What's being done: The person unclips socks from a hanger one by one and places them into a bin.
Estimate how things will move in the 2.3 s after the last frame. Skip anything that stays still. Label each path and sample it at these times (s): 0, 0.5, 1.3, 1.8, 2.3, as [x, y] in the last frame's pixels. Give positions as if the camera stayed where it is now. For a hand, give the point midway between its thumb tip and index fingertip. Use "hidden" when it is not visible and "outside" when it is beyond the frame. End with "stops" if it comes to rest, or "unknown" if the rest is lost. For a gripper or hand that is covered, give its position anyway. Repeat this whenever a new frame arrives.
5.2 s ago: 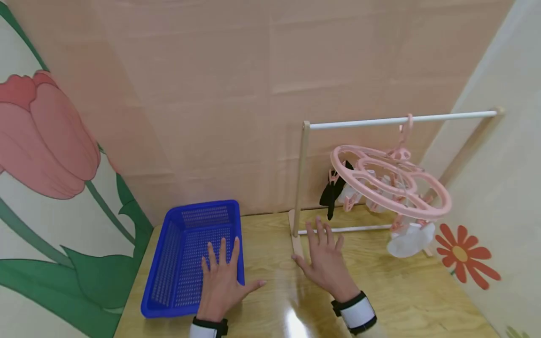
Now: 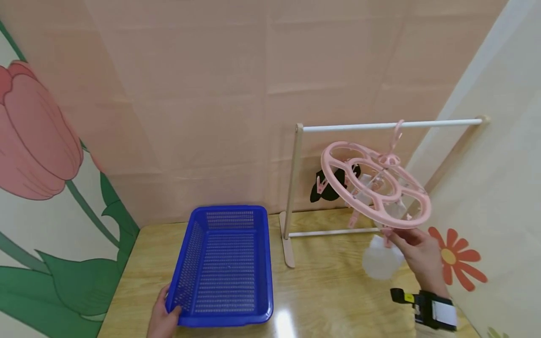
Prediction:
pink round clip hanger: [375, 184] [366, 187] [358, 193] [354, 193] [352, 193]
left hand: [191, 295] [192, 295] [192, 295] [193, 293] [185, 280]
right hand: [403, 226] [389, 229] [374, 233] [370, 232] [364, 231]

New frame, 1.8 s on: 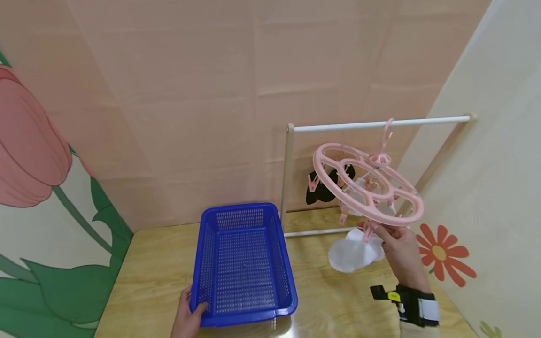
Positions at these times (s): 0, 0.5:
left hand: [215, 295] [206, 282]

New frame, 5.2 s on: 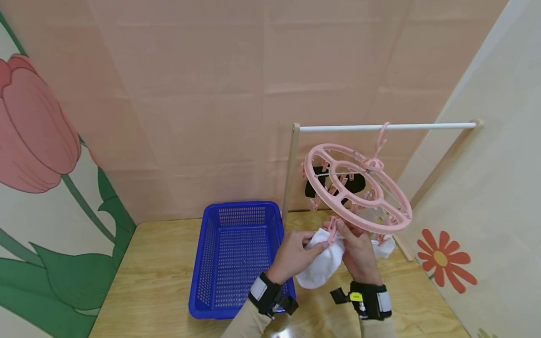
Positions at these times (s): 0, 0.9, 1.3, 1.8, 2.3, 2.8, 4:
white sock: [321, 260] [315, 264] [310, 264] [305, 258] [300, 254] [292, 247] [268, 236]
left hand: [342, 242] [335, 244] [331, 243] [324, 238] [318, 234] [311, 226] [284, 216]

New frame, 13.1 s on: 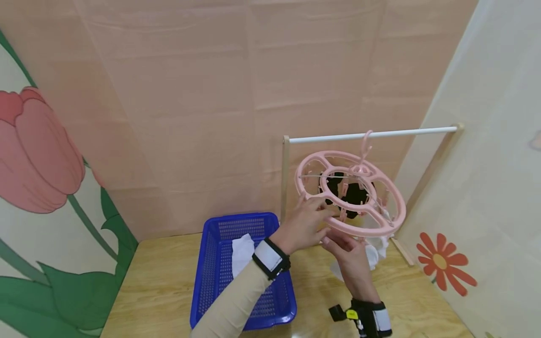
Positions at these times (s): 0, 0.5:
left hand: [346, 221] [332, 217]
right hand: [338, 233] [371, 241]

